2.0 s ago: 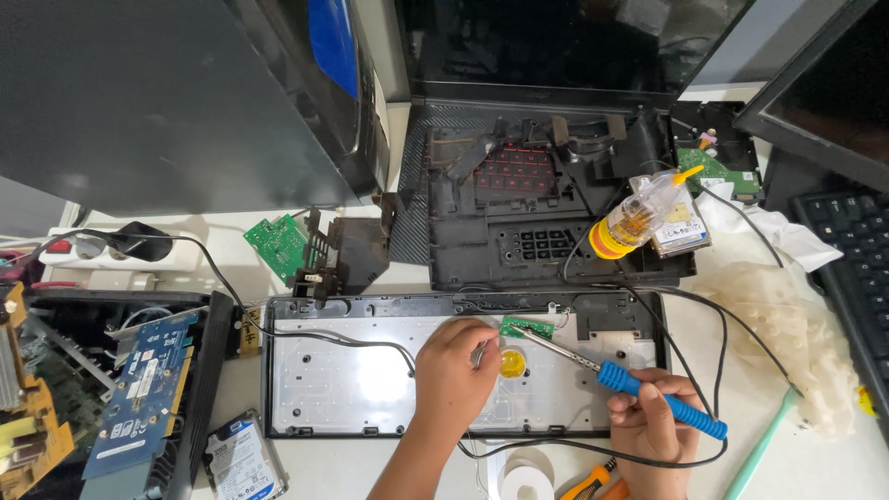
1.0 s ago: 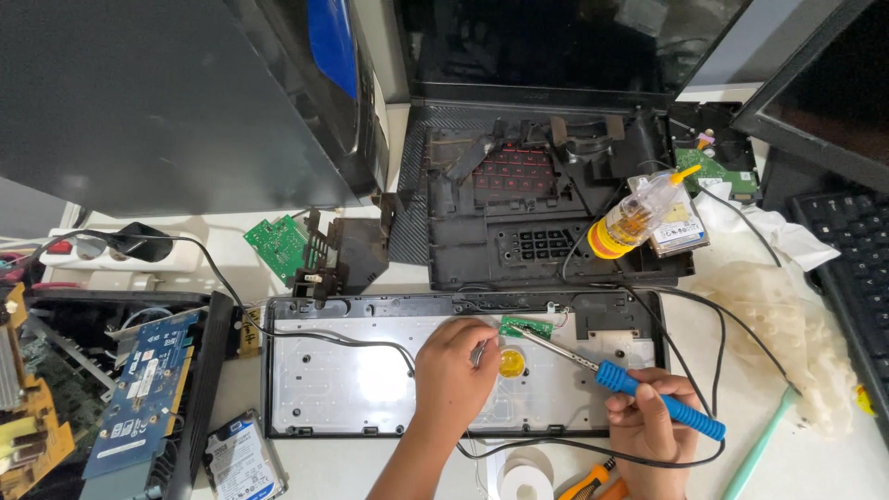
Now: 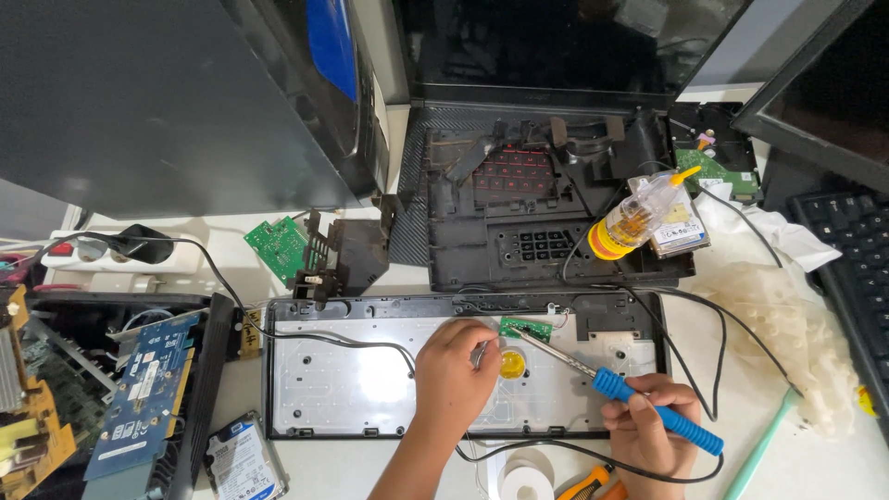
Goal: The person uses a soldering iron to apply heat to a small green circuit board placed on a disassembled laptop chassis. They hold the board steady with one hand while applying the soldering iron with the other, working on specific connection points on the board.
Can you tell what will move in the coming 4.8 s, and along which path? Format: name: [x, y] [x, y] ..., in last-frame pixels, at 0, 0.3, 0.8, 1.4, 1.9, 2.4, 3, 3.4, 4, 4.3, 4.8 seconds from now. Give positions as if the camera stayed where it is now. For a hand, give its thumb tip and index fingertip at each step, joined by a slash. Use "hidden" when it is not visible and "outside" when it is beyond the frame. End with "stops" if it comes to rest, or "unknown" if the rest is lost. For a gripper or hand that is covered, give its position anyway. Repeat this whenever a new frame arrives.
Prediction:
blue-handled soldering iron: [618, 389] [617, 390] [615, 390] [613, 390] [621, 390] [623, 392] [628, 397] [646, 420] [611, 402] [606, 401] [640, 424]
small narrow green circuit board: [525, 329] [525, 329] [525, 329] [524, 328] [523, 326] [527, 338] [540, 351] stops
small round cup of yellow flux: [511, 364] [511, 364] [511, 364] [511, 364] [511, 364] [511, 365] [511, 421] stops
left hand: [488, 343]/[494, 340] [489, 344]/[495, 341] [489, 344]/[495, 343] [492, 345]/[497, 345] [487, 348]/[494, 345] [484, 351]/[491, 349] [490, 345]/[495, 346] [470, 347]/[476, 350] [485, 341]/[491, 340] [487, 339]/[494, 338] [482, 350]/[488, 347]
right hand: [638, 396]/[650, 400] [635, 399]/[648, 403] [634, 400]/[646, 404] [633, 399]/[645, 403] [641, 400]/[651, 407] [648, 402]/[657, 407] [655, 408]/[665, 413] [664, 436]/[681, 450] [626, 408]/[639, 420] [625, 411]/[635, 421] [663, 441]/[675, 455]

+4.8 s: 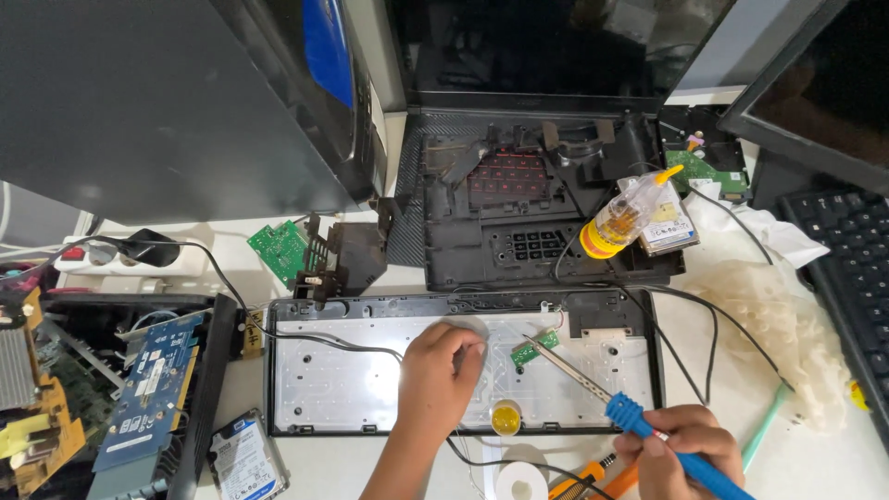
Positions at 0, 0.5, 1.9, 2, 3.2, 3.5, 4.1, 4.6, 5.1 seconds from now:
blue-handled soldering iron: [629, 417] [625, 423] [616, 408] [618, 408] [603, 410] [614, 404] [614, 396] [617, 388] [617, 388]
small narrow green circuit board: [533, 347] [531, 345] [520, 327] stops
left hand: [476, 347]/[482, 344] [470, 348]/[479, 343] [488, 336]/[490, 333] [489, 336]/[492, 334] [488, 332]/[490, 342] [484, 335]/[487, 345] stops
right hand: [652, 433]/[663, 447] [640, 436]/[651, 455] [645, 428]/[642, 430] [646, 426]/[643, 428] [617, 431]/[616, 428] [622, 408]/[631, 419] [625, 395]/[629, 404] [633, 389]/[638, 394] [633, 388]/[638, 395]

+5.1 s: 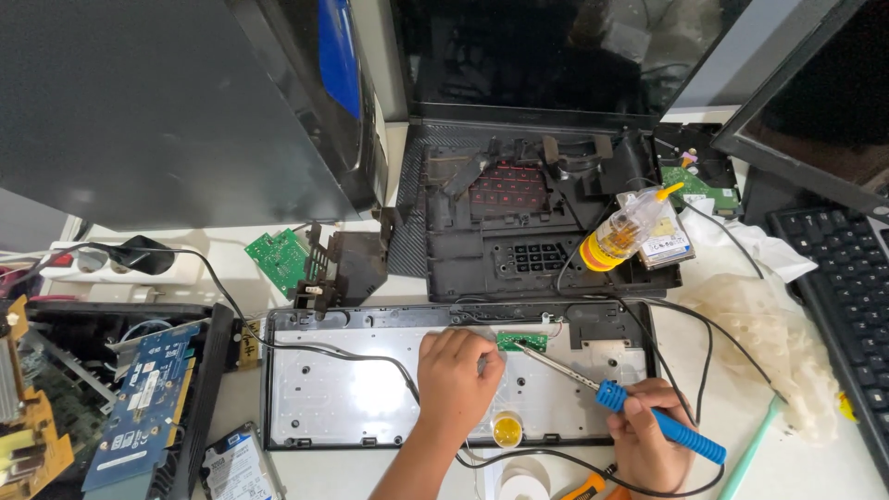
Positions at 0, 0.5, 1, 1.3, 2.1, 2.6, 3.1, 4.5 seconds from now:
right hand: [632, 398]/[637, 406] [630, 397]/[633, 402] [630, 394]/[631, 401] [628, 395]/[630, 402] [627, 395]/[629, 403] [624, 412]/[630, 419] [618, 409]/[626, 421] [618, 412]/[626, 425]

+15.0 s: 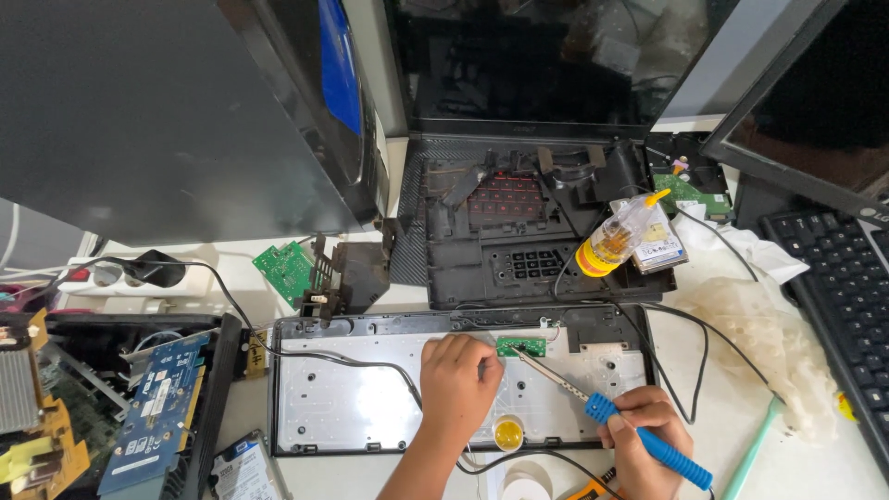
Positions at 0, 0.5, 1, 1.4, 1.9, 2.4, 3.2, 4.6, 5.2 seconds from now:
small narrow green circuit board: [521, 347] [522, 347] [521, 347] [521, 347] [521, 347] [521, 347] [521, 347] [520, 347] [536, 365]
left hand: [484, 356]/[487, 365] [483, 355]/[488, 365] [482, 357]/[487, 366] [482, 356]/[487, 365] [483, 356]/[488, 365] [483, 356]/[488, 365] [484, 356]/[487, 364] [484, 362]/[485, 372] [478, 434]/[480, 451]

